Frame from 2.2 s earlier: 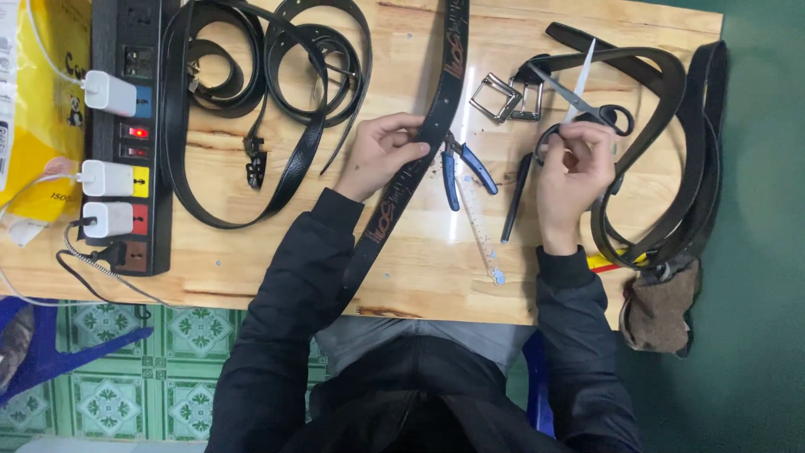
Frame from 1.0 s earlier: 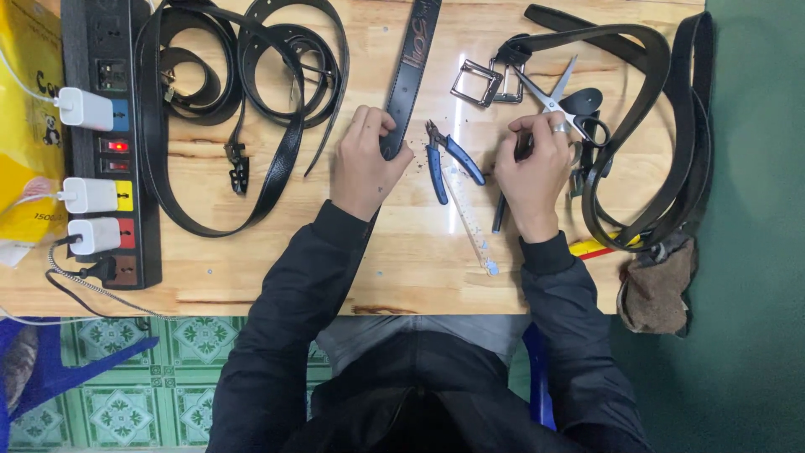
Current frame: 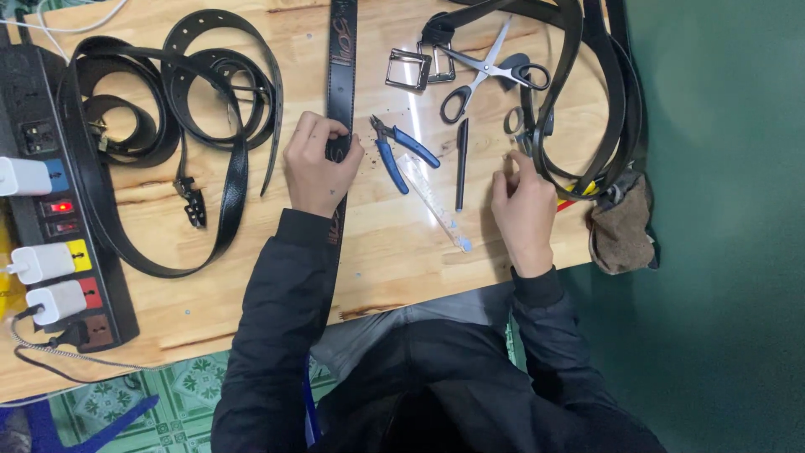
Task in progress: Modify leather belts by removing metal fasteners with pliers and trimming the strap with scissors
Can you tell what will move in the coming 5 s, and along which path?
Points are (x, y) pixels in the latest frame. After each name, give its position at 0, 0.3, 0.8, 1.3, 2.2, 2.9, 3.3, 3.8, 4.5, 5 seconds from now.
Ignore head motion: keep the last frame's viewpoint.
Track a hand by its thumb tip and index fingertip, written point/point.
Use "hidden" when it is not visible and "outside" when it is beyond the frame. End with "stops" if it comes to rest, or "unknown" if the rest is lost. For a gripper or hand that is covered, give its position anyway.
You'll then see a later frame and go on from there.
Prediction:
black belt strap with red lettering: (337, 141) (335, 140) (349, 138) (350, 124) (357, 132) (344, 137) (334, 139) (341, 137) (342, 134) (350, 133)
blue-handled cutting pliers: (394, 145) (394, 145) (394, 145) (385, 144) (394, 146) (389, 144) (396, 146) (413, 126) (419, 132) (399, 162)
left hand: (350, 136)/(344, 138) (340, 136)/(336, 132) (346, 137)/(339, 105) (335, 125)/(335, 102) (366, 140)/(352, 118) (357, 148)/(353, 121) (340, 143)/(344, 127) (345, 143)/(350, 128) (347, 142)/(346, 117) (359, 145)/(355, 119)
right hand: (499, 177)/(509, 159) (500, 172)/(503, 158) (490, 170)/(489, 163) (353, 164)/(369, 119) (356, 156)/(361, 129) (378, 148)/(379, 124) (384, 159)/(401, 149) (405, 127)/(407, 129) (393, 136)/(397, 105) (394, 148)/(375, 159)

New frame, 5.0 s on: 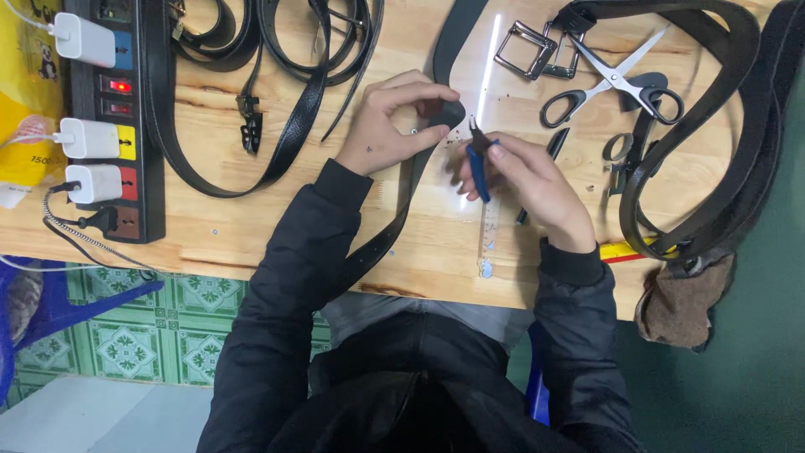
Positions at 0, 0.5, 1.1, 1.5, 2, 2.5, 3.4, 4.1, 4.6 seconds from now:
black belt strap with red lettering: (445, 112) (450, 110) (453, 113) (454, 114) (456, 115) (460, 122) (459, 116) (445, 109) (450, 107)
blue-handled cutting pliers: (479, 156) (462, 157) (465, 158) (468, 158) (473, 157) (473, 164) (480, 153) (491, 155) (483, 140)
right hand: (490, 148)/(461, 150) (471, 141)/(444, 154) (473, 137)/(444, 159) (471, 138)/(453, 158) (474, 138)/(459, 162) (475, 145)/(455, 166) (476, 139)/(466, 159) (475, 157)/(479, 129) (455, 148)/(477, 111)

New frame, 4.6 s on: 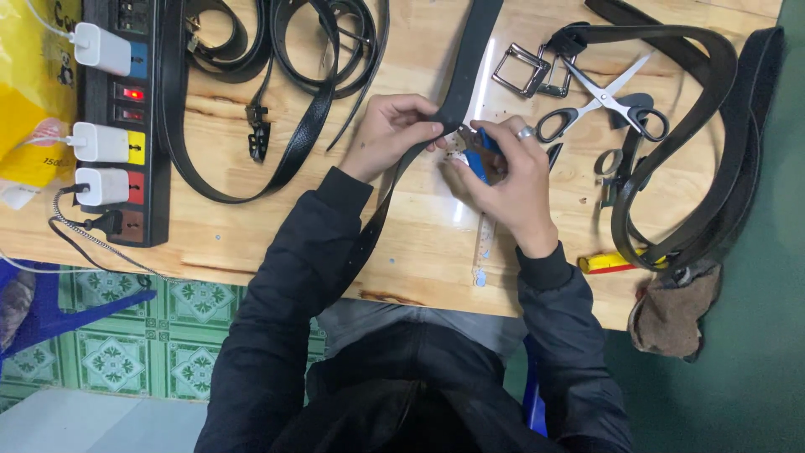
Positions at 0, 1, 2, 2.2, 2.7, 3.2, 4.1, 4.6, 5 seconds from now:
black belt strap with red lettering: (448, 120) (456, 124) (462, 122) stops
blue-handled cutting pliers: (479, 150) (461, 171) (464, 171) (465, 172) (469, 172) (465, 165) (478, 167) (466, 169) (465, 171)
left hand: (446, 129)/(448, 117) (452, 125)/(453, 125) (456, 124)/(460, 133) stops
right hand: (453, 157)/(473, 123) (444, 164)/(430, 164) (458, 163)/(437, 172) (457, 163)/(437, 171) (460, 163)/(441, 174) (452, 159)/(440, 168) (466, 158)/(454, 174) (452, 167)/(440, 179) (453, 165)/(440, 174)

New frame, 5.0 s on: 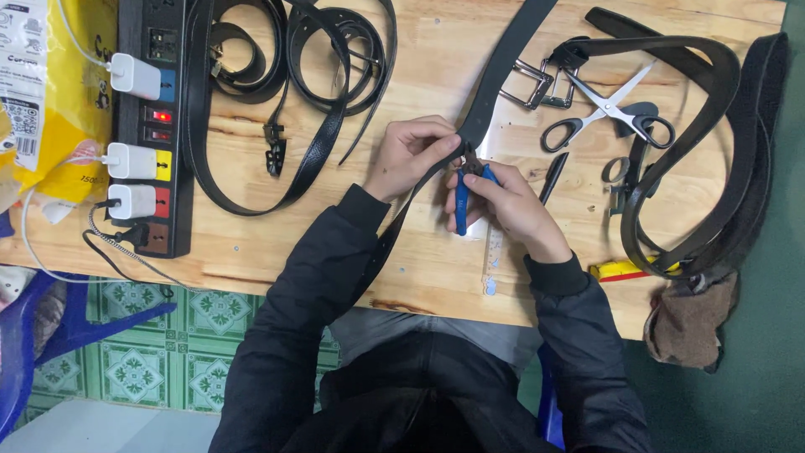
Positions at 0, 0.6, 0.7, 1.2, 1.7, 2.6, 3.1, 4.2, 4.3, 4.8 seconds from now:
blue-handled cutting pliers: (472, 180) (475, 181) (475, 181) (480, 181) (477, 180) (470, 180) (473, 189) (466, 188) (464, 187) (507, 164)
right hand: (461, 175)/(448, 183) (466, 175)/(447, 186) (466, 174)/(448, 187) (468, 170)/(457, 187) (465, 172)/(451, 190) (463, 173)/(446, 186) (463, 182)/(452, 200) (455, 185)/(449, 205) (455, 182)/(446, 201) (509, 159)/(472, 146)

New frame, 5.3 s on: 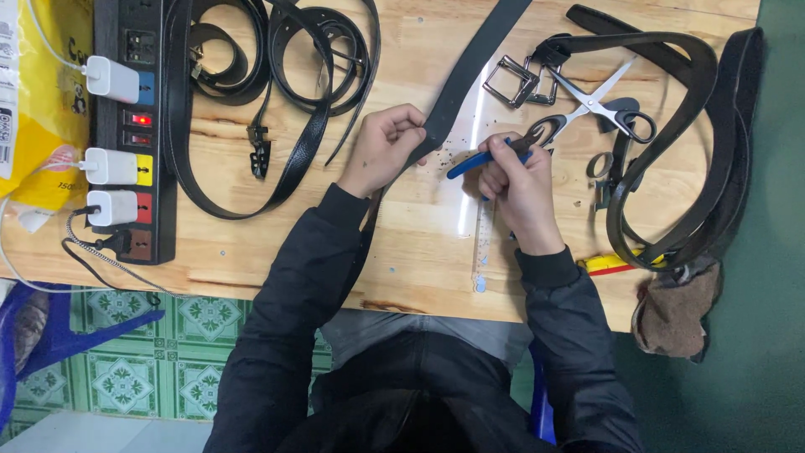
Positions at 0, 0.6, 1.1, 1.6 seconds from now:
blue-handled cutting pliers: (506, 152) (511, 155) (487, 164) (473, 161)
left hand: (429, 133)/(433, 139) (447, 156)/(436, 137) (440, 152)/(436, 139) (438, 150)/(434, 142)
right hand: (492, 138)/(479, 149) (507, 129)/(488, 145) (497, 150)/(463, 156) (478, 152)/(456, 159)

